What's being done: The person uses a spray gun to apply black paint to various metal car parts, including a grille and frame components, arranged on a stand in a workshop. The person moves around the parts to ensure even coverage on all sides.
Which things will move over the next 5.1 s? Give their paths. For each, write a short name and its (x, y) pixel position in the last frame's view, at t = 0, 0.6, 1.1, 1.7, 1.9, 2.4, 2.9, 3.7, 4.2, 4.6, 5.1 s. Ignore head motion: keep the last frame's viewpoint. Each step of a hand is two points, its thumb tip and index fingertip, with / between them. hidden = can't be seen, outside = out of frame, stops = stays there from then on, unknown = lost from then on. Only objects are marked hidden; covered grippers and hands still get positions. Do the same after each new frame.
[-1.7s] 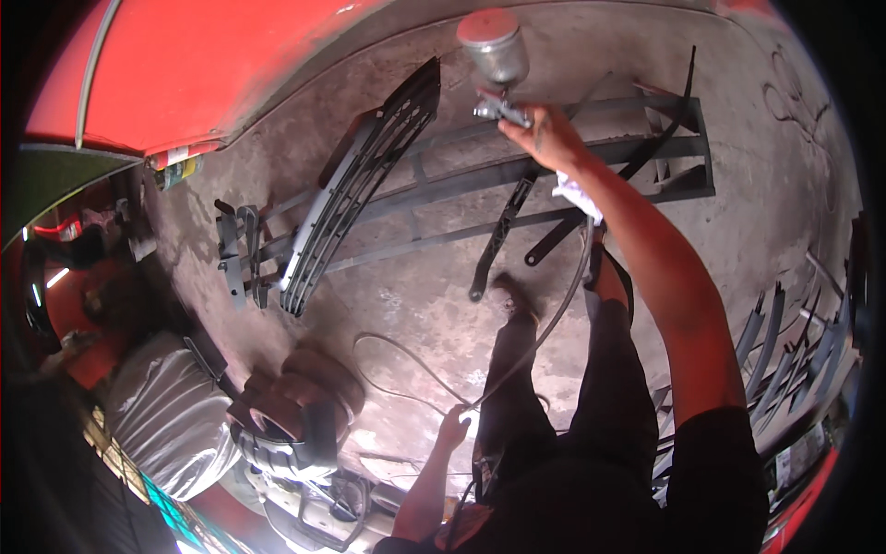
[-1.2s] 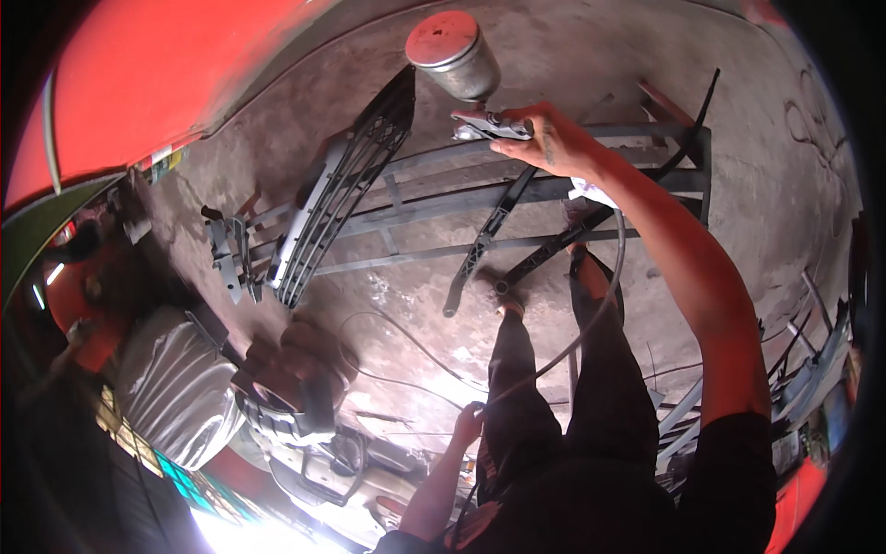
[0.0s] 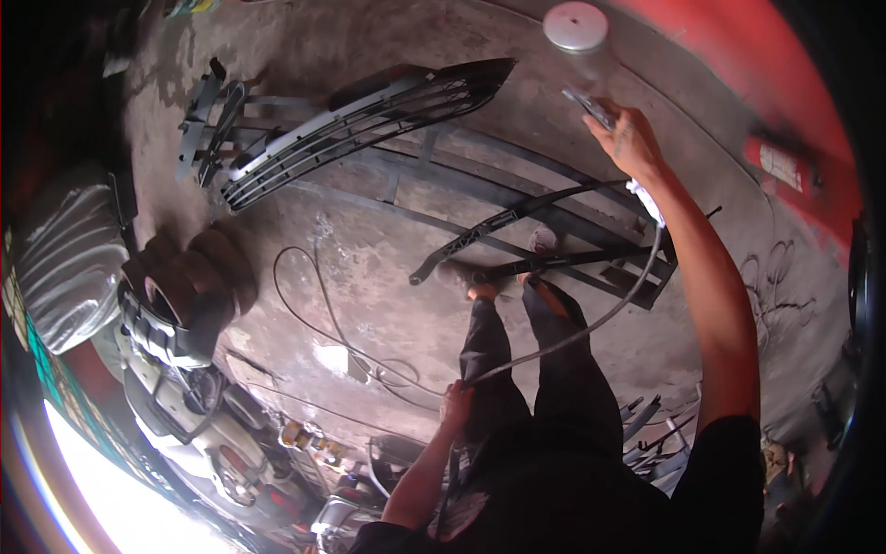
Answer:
metal spray gun with paint cup: (587, 83) (405, 112) (473, 73) (419, 235) (625, 351) (771, 502) (761, 531) hidden hidden hidden hidden
long air hose: (519, 363) (490, 356) (517, 363) (484, 432) (422, 437) (614, 453) (641, 492) (663, 444) (729, 389) (758, 392) (798, 342)
left hand: (472, 389)/(466, 385) (471, 381)/(465, 374) (508, 377)/(501, 374) (417, 413)/(412, 413) (404, 371)/(398, 371) (421, 324)/(414, 320) (416, 346)/(407, 342) (583, 330)/(573, 325) (578, 359)/(566, 360) (656, 375)/(645, 375) (722, 326)/(714, 320)
right hand: (589, 119)/(593, 110) (437, 147)/(434, 127) (506, 112)/(514, 93) (456, 317)/(449, 270) (583, 417)/(598, 381) (726, 513)/(743, 495) (747, 535)/(755, 519) unknown

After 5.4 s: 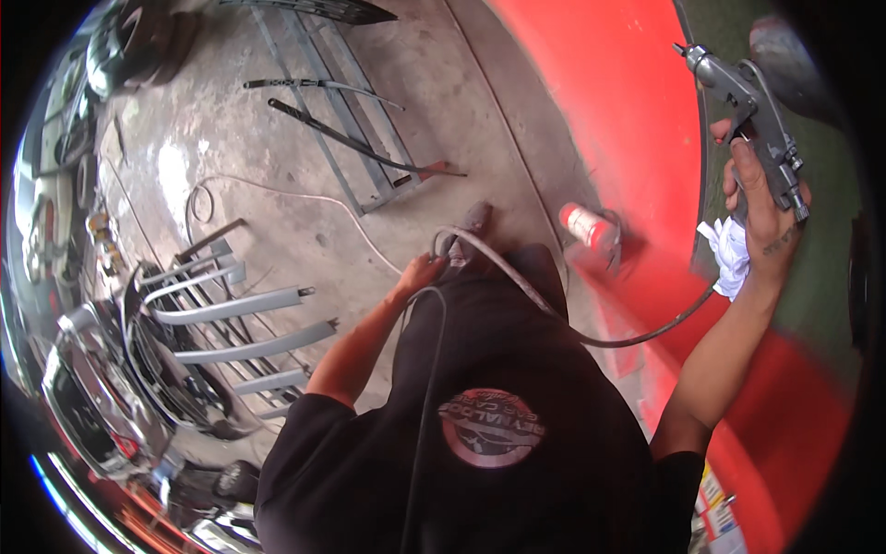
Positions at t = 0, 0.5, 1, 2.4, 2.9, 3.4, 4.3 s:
metal spray gun with paint cup: (759, 114) hidden hidden outside outside outside outside
long air hose: (487, 252) (545, 184) (582, 119) (515, 24) (483, 8) (486, 10) (479, 3)
left hand: (442, 258)/(433, 264) (490, 264)/(492, 277) (508, 159)/(505, 164) (498, 81)/(486, 87) (494, 84)/(483, 88) (484, 78)/(476, 84) (482, 77)/(474, 83)
right hand: (738, 136)/(723, 128) outside unknown

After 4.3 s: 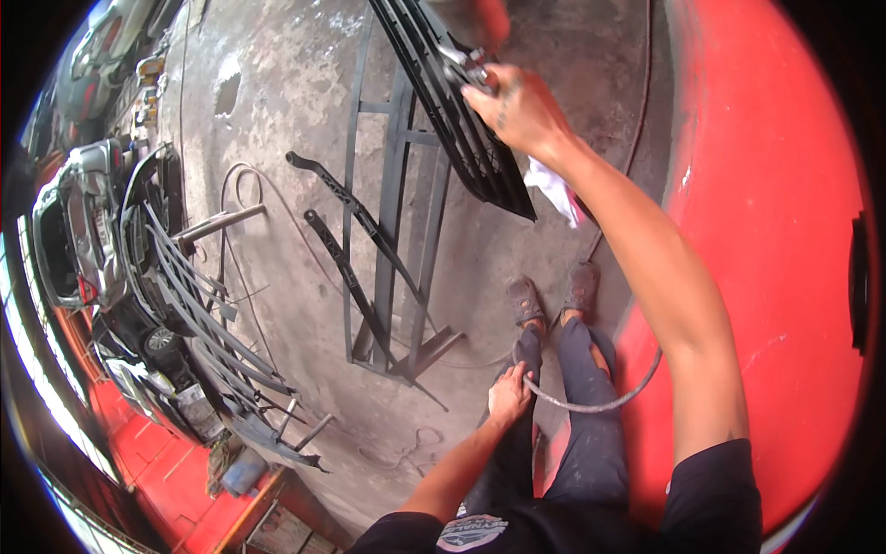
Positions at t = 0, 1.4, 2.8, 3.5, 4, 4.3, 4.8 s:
metal spray gun with paint cup: (468, 53) (467, 101) (435, 34) (437, 106) (425, 136) (473, 196) (470, 171)
long air hose: (574, 407) (543, 433) (538, 414) (521, 445) (507, 451) (517, 464) (517, 458)
left hand: (530, 376)/(523, 364) (528, 377)/(522, 366) (519, 353)/(514, 344) (508, 394)/(508, 375) (506, 405)/(507, 391) stops
right hand: (470, 92)/(485, 90) (458, 144)/(472, 140) (430, 73)/(449, 72) (436, 157)/(455, 152) (421, 182)/(438, 177) (467, 237)/(480, 232) (462, 216)/(478, 211)

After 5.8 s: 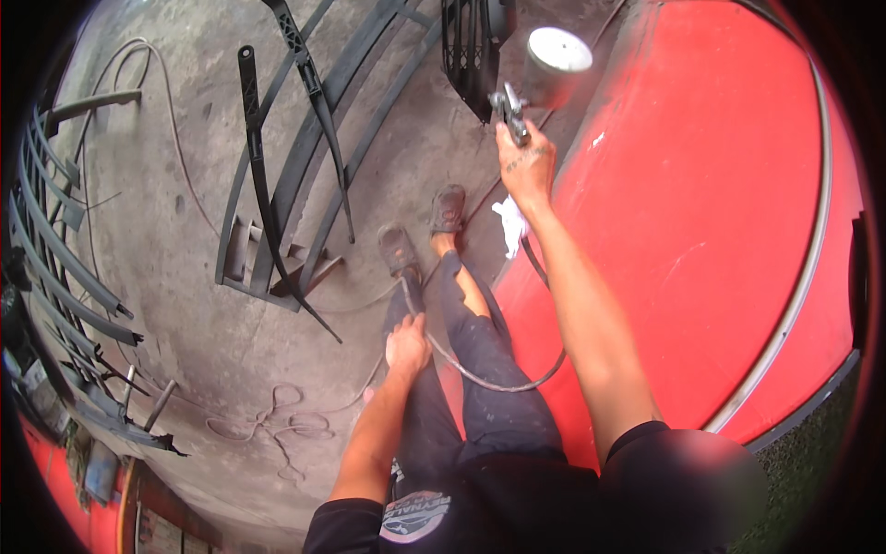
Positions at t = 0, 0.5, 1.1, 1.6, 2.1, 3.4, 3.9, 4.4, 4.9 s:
metal spray gun with paint cup: (526, 97) (551, 75) (530, 149) outside outside outside outside outside outside
long air hose: (485, 384) (486, 374) (485, 390) (497, 349) (519, 280) (540, 221) (526, 166) (530, 137) (537, 127)
left hand: (423, 337)/(422, 319) (422, 338)/(420, 320) (423, 339)/(422, 316) (425, 313)/(419, 296) (436, 288)/(429, 273) (449, 213)/(435, 205) (446, 212)/(433, 200) (449, 203)/(437, 199) (452, 188)/(440, 191)
right hand: (501, 127)/(508, 130) (521, 105)/(527, 108) (509, 175)/(516, 177) (517, 18)/(527, 28) outside outside outside outside outside

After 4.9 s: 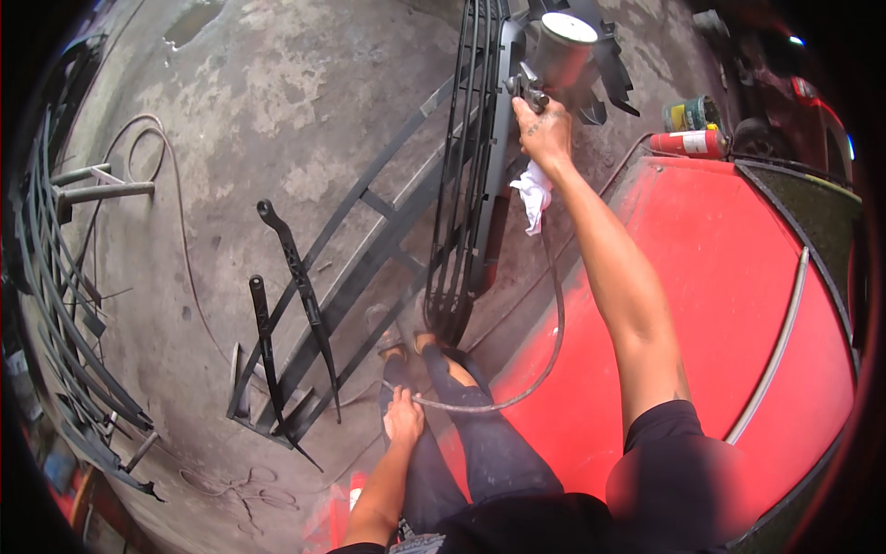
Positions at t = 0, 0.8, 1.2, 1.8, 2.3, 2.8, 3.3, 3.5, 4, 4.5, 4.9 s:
metal spray gun with paint cup: (543, 76) (531, 38) outside outside (505, 75) (527, 46) (528, 73) (532, 53) (532, 117) (552, 50) (551, 2)
long air hose: (478, 409) (481, 382) (467, 358) (464, 361) (474, 404) (466, 400) (465, 417) (464, 408) (469, 435) (469, 407) (461, 354)
right hand: (517, 98)/(521, 104) (510, 60)/(515, 69) (498, 18)/(508, 27) (487, 17)/(497, 26) (482, 104)/(489, 108) (497, 71)/(509, 78) (497, 102)/(506, 107) (497, 79)/(508, 85) (504, 148)/(508, 150) (522, 75)/(526, 87) (523, 11)/(530, 24)

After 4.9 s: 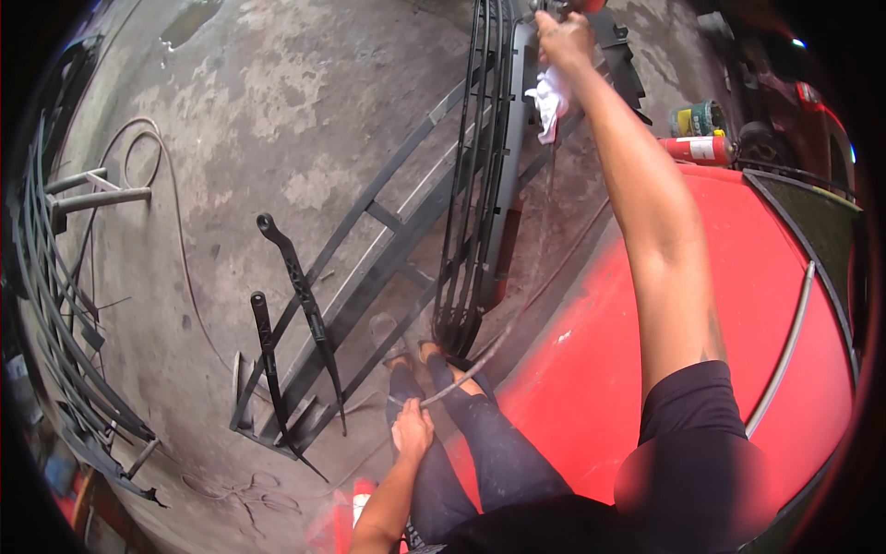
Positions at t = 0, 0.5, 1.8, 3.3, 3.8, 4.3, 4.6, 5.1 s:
metal spray gun with paint cup: (565, 7) (570, 60) outside (613, 58) (603, 61) (604, 101) (614, 77) (622, 123)
long air hose: (471, 373) (480, 425) (527, 346) (591, 359) (587, 359) (592, 374) (594, 364) (597, 394)
left hand: (425, 413)/(417, 403) (410, 433)/(404, 421) (459, 434)/(445, 435) (472, 430)/(457, 429) (469, 431)/(449, 424) (472, 434)/(455, 425) (470, 435)/(454, 426) (465, 439)/(451, 428)
right hand: (535, 16)/(541, 29) (542, 79)/(547, 94) (535, 4)/(539, 11) (614, 80)/(610, 79) (605, 94)/(602, 92) (613, 133)/(607, 132) (616, 110)/(611, 100) (626, 156)/(620, 143)

